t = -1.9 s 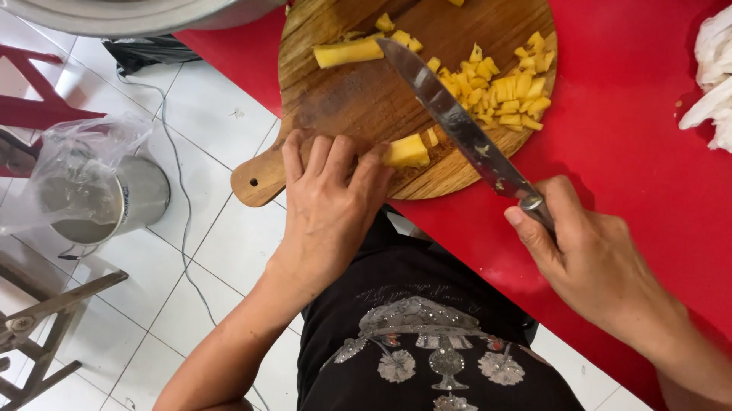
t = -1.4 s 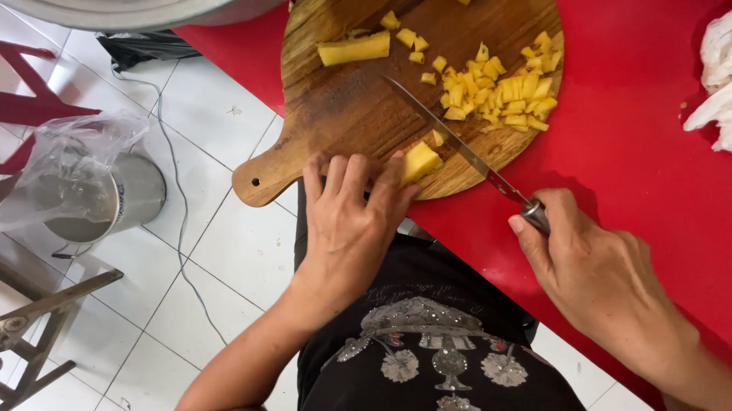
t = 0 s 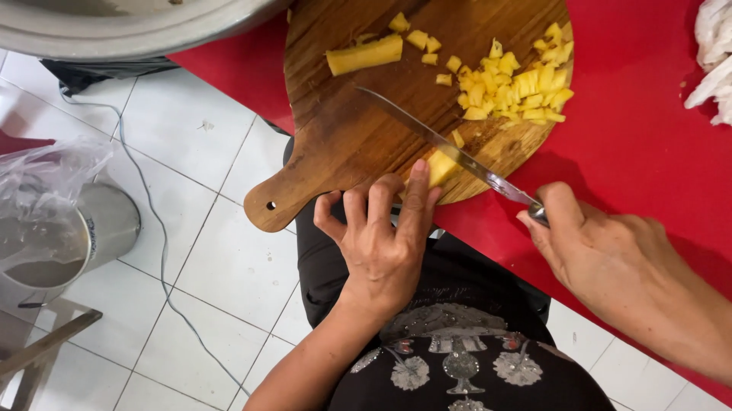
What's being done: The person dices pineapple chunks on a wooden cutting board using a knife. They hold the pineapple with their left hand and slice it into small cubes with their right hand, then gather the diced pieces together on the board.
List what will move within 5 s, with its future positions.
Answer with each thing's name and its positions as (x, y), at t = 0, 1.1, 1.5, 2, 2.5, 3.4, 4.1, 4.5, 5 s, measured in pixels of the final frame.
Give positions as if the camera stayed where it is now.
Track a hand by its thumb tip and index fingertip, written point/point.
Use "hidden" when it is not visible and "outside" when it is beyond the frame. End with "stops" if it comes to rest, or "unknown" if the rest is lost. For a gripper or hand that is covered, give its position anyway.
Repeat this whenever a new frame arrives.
kitchen knife: (460, 158) (451, 157) (439, 150) (447, 152) (431, 150) (434, 156) (452, 131) (430, 160) (417, 150)
thick pineapple strip: (437, 169) (432, 174) (430, 170) (427, 182) (421, 170) (423, 174) (427, 180) stops
left hand: (436, 180)/(421, 163) (436, 181)/(419, 164) (434, 179)/(416, 159) (414, 209)/(410, 199) (411, 203)/(409, 190) (412, 208)/(415, 196) (419, 210)/(421, 197) (413, 214)/(419, 195) (423, 219)/(419, 197)
right hand: (526, 235)/(560, 231) (518, 236)/(554, 231) (513, 224)/(539, 221) (515, 226)/(549, 227) (503, 225)/(529, 218) (504, 230)/(539, 226) (517, 204)/(546, 206) (512, 228)/(543, 227) (500, 215)/(517, 217)

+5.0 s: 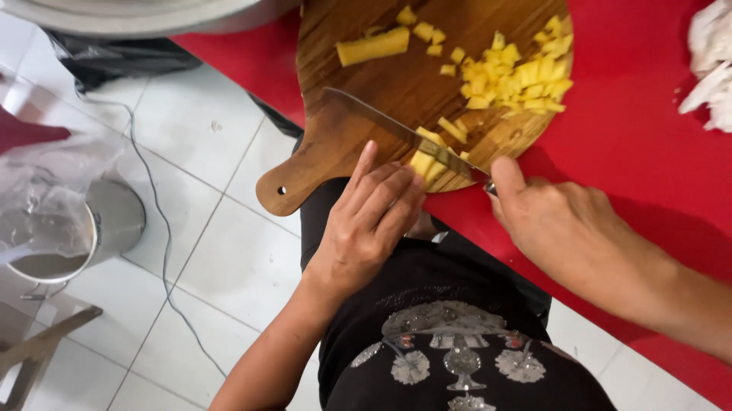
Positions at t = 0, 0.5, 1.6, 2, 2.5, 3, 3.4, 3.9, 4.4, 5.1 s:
kitchen knife: (419, 142) (421, 148) (438, 130) (432, 146) (430, 128) (438, 134) (421, 137) (435, 121) (425, 138) (424, 138)
thick pineapple strip: (427, 163) (432, 169) (450, 151) (444, 147) (464, 167) (450, 152) (443, 143) (445, 152) (436, 144) (436, 152)
left hand: (423, 200)/(419, 178) (429, 199)/(426, 178) (458, 205)/(446, 161) (442, 174)/(446, 155) (466, 183)/(461, 166) (457, 167)/(444, 160) (451, 165)/(445, 153) (448, 170)/(446, 162) (444, 166)/(440, 159) (444, 171)/(440, 163)
right hand: (498, 204)/(514, 206) (506, 212)/(522, 211) (520, 198)/(545, 191) (518, 204)/(542, 193) (504, 189)/(524, 178) (522, 199)/(547, 195) (538, 185)/(526, 182) (514, 194)/(536, 189) (509, 204)/(528, 197) (510, 204)/(530, 199)

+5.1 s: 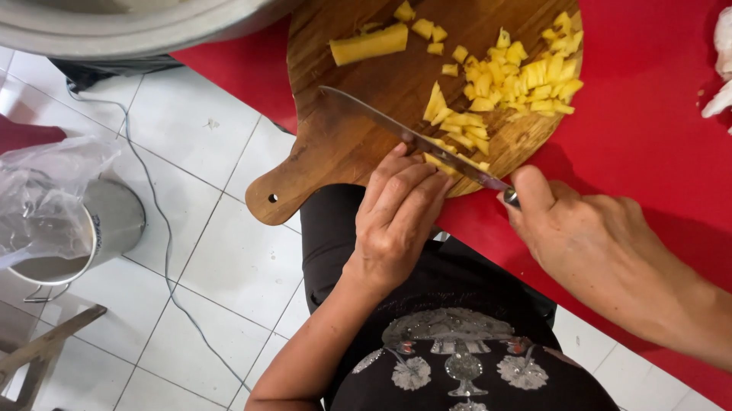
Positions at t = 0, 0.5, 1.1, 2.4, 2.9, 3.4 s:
kitchen knife: (426, 144) (421, 131) (456, 161) (498, 99) (458, 115) (438, 117)
long narrow pineapple strip: (368, 45) (368, 45) (368, 45) (398, 105) (455, 149) (453, 149)
left hand: (448, 184)/(443, 177) (447, 183)/(442, 175) (422, 166)/(450, 139) (406, 119)/(406, 74) (464, 177)/(466, 165) (451, 171)/(455, 159)
right hand: (517, 212)/(538, 208) (502, 203)/(520, 187) (537, 232)/(558, 222) (568, 182)/(602, 178) (546, 166)/(566, 176) (586, 176)/(548, 163)

